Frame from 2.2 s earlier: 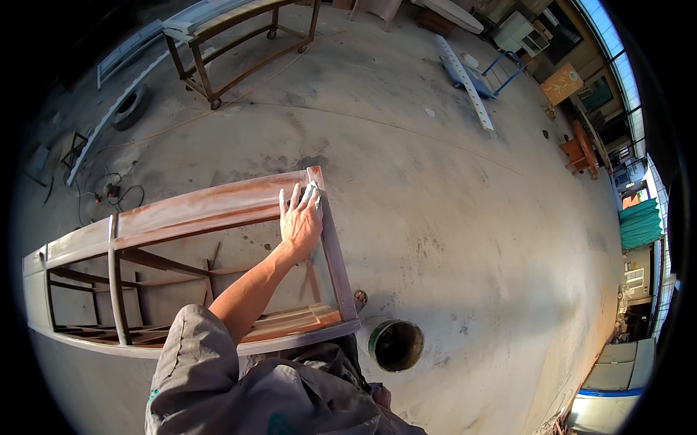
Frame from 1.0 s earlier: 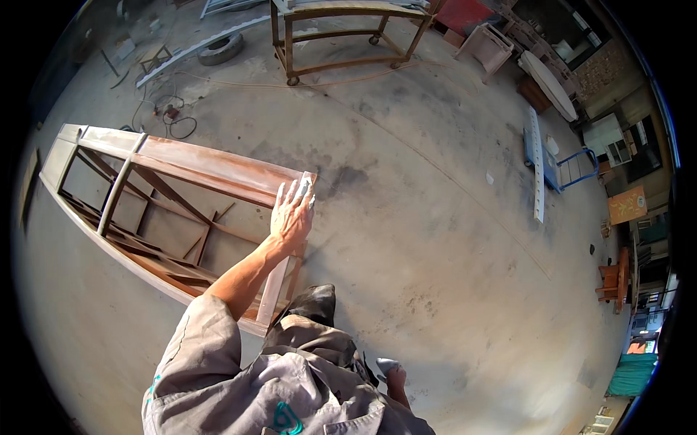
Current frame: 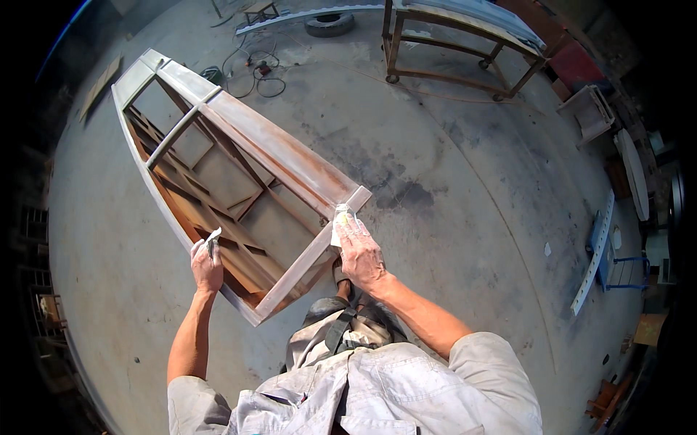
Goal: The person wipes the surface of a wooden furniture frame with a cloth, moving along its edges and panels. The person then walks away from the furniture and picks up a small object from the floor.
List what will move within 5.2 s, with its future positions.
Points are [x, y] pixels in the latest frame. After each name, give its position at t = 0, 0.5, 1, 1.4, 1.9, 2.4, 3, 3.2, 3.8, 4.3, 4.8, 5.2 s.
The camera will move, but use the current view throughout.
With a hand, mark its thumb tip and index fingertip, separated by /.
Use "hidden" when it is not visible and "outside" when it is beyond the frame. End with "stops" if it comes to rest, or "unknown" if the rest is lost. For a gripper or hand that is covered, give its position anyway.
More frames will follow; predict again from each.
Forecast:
small folded sandpaper piece: [213, 237] [214, 234] [214, 232] [214, 235] [215, 238] [217, 241] [219, 242] [219, 241] [360, 303] [466, 276] [482, 236] [500, 211]
larger pale sandpaper sheet: [342, 221] [357, 197] [365, 186] [351, 200] [354, 200] [321, 191] [335, 200] [267, 158] [298, 198] [263, 193] [253, 175] [251, 158]
left hand: [215, 245]/[216, 238] [216, 240]/[217, 239] [217, 238]/[217, 233] [215, 241]/[217, 235] [218, 243]/[218, 238] [220, 250]/[220, 240] [225, 251]/[223, 237] [229, 252]/[221, 235] [364, 292]/[357, 301] [466, 273]/[465, 267] [481, 235]/[480, 230] [498, 213]/[498, 211]
right hand: [344, 244]/[340, 221] [349, 213]/[354, 193] [356, 201]/[362, 180] [344, 220]/[348, 198] [351, 224]/[351, 199] [324, 217]/[320, 190] [349, 220]/[331, 202] [287, 163]/[266, 161] [307, 181]/[294, 195] [272, 188]/[265, 201] [273, 179]/[252, 184] [270, 161]/[252, 169]

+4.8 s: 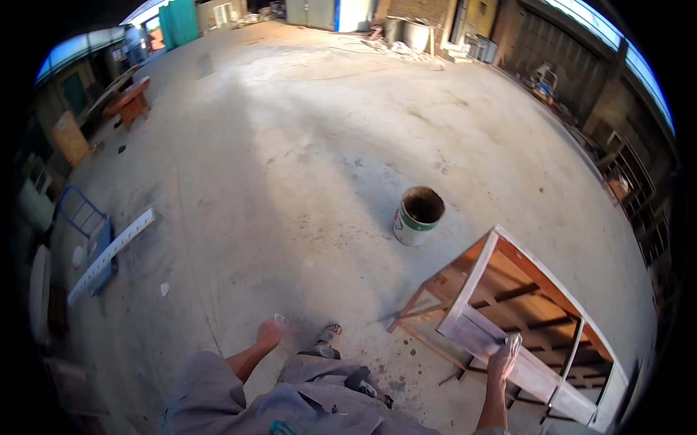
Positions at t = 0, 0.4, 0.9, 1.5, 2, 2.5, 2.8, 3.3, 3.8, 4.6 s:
small folded sandpaper piece: [279, 319] [253, 341] [313, 293] [490, 272] [488, 279] [489, 278] [487, 276] [486, 277] [485, 276] [474, 271]
larger pale sandpaper sheet: [513, 343] [521, 350] [510, 337] [485, 323] [468, 306] [525, 351] [494, 335] [515, 352] [491, 337] [537, 366]
left hand: [281, 319]/[278, 327] [258, 338]/[253, 342] [315, 295]/[304, 299] [484, 283]/[490, 277] [485, 284]/[489, 282] [484, 283]/[488, 281] [483, 281]/[488, 280] [483, 281]/[487, 281] [480, 278]/[486, 279] [470, 273]/[476, 274]
right hand: [496, 346]/[511, 336] [505, 354]/[518, 342] [494, 345]/[505, 334] [467, 335]/[478, 323] [452, 319]/[465, 307] [500, 357]/[513, 346] [477, 348]/[491, 334] [492, 354]/[508, 347] [475, 343]/[491, 336] [523, 372]/[536, 366]

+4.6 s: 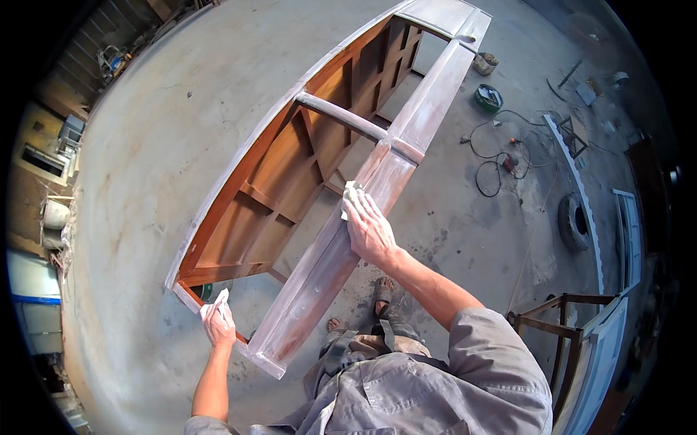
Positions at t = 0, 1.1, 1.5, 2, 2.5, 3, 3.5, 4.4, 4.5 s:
larger pale sandpaper sheet: [350, 196] [380, 144] [374, 152] [335, 203] [321, 233] [381, 147] [347, 210] [368, 182] [312, 266]
right hand: [354, 221]/[348, 199] [384, 165]/[377, 145] [373, 184]/[364, 169] [346, 225]/[335, 208] [341, 245]/[328, 227] [378, 178]/[374, 157] [359, 229]/[350, 205] [370, 228]/[355, 204] [340, 281]/[320, 262]

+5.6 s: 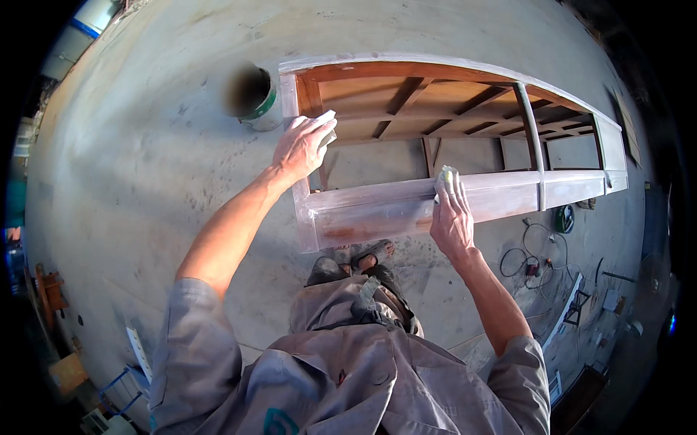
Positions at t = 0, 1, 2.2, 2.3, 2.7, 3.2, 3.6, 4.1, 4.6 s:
small folded sandpaper piece: [326, 119] [323, 257] [322, 219] [325, 220] [385, 222] [320, 241] [382, 234] [336, 234] [363, 211]
larger pale sandpaper sheet: [445, 178] [481, 140] stops
left hand: [323, 144]/[332, 123] [332, 269]/[298, 248] [355, 220]/[338, 203] [361, 222]/[343, 205] [384, 227]/[366, 210] [357, 239]/[337, 223] [387, 242]/[371, 224] [367, 242]/[353, 221] [395, 219]/[379, 202]
right hand: [424, 206]/[424, 179] [487, 140]/[487, 134] [488, 138]/[488, 133] [487, 138]/[487, 132] [486, 137]/[487, 134] [486, 139]/[487, 135] [484, 138]/[485, 135] [485, 139]/[485, 136] [483, 140]/[484, 141]

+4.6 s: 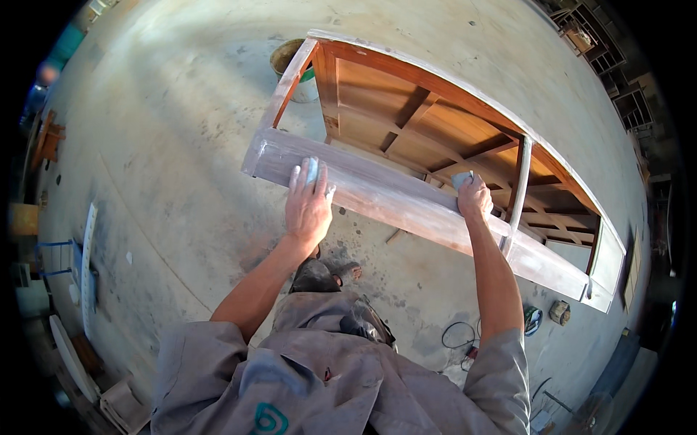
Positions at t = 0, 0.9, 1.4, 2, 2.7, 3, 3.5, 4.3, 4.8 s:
small folded sandpaper piece: [311, 171] [351, 191] [309, 185] [338, 197] [279, 178] [276, 177] [324, 180] [342, 129] [365, 147]
larger pale sandpaper sheet: [463, 179] [462, 181] [461, 181] [463, 182] [464, 182] [463, 183] [459, 180] [507, 236] [476, 254]
left hand: [338, 195]/[329, 170] [358, 218]/[359, 190] [332, 213]/[329, 185] [344, 222]/[350, 196] [304, 205]/[298, 179] [300, 200]/[292, 175] [340, 210]/[352, 188] [341, 148]/[351, 133] [365, 151]/[366, 148]
right hand: [467, 177]/[470, 181] [468, 178]/[470, 180] [468, 178]/[470, 181] [468, 179]/[471, 181] [470, 178]/[473, 179] [469, 180]/[473, 179] [465, 177]/[468, 180] [497, 251]/[510, 232] [465, 274]/[481, 253]

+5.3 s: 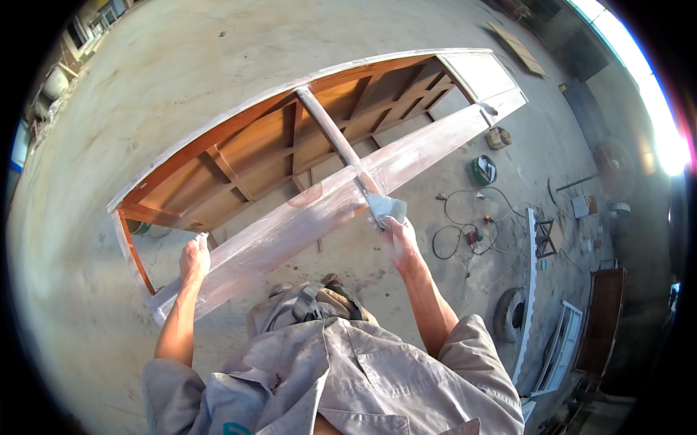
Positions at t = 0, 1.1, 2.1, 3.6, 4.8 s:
larger pale sandpaper sheet: [386, 208] [367, 207] [355, 197] [355, 209] [268, 269]
right hand: [384, 218]/[381, 203] [374, 218]/[390, 180] [369, 216]/[361, 190] [350, 237]/[346, 208] [291, 282]/[276, 254]

